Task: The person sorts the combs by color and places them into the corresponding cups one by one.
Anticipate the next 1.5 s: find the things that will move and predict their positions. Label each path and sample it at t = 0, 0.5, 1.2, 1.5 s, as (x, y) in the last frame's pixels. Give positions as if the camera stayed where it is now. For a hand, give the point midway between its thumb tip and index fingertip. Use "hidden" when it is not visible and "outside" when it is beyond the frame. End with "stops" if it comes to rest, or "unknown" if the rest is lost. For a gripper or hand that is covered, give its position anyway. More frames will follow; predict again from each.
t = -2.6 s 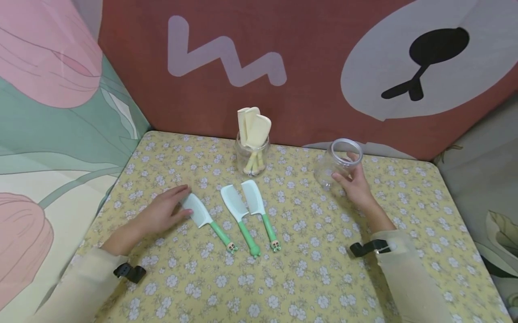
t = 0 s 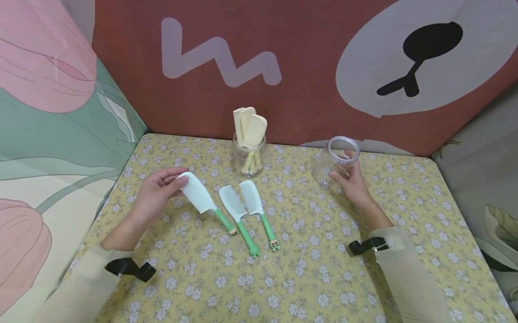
mint comb with green handle: (207, 203) (221, 192) (283, 162) hidden
left hand: (189, 175) (207, 161) (274, 122) unknown

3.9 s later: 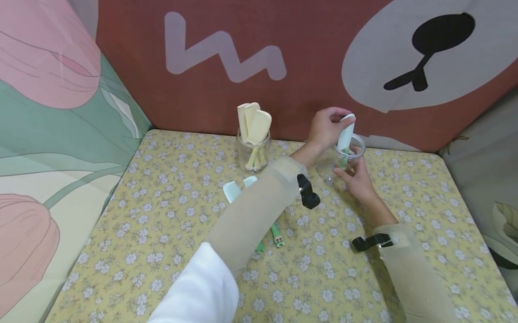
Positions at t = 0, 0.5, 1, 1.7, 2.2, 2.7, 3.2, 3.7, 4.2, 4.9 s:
left hand: (355, 116) (353, 113) (355, 128) (328, 177) (303, 185) (281, 193) (252, 195) (233, 188) stops

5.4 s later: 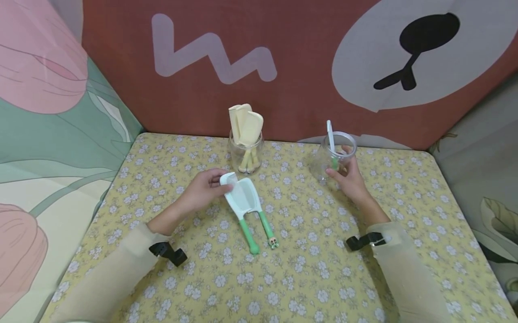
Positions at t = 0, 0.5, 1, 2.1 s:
mint comb with green handle: (239, 212) (247, 201) (258, 185) hidden
left hand: (234, 180) (246, 175) (258, 161) unknown

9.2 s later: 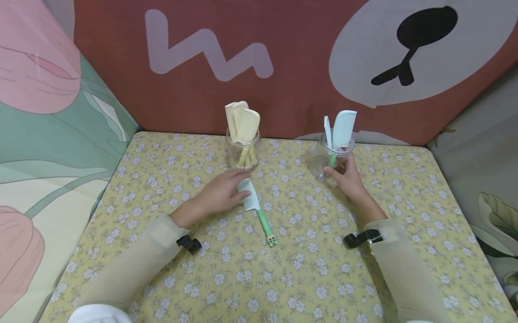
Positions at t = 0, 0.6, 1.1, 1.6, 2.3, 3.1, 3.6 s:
mint comb with green handle: (256, 209) (256, 209) (258, 214) (254, 216) (262, 207) (281, 182) hidden
left hand: (253, 183) (250, 183) (249, 188) (246, 190) (259, 177) (281, 152) unknown

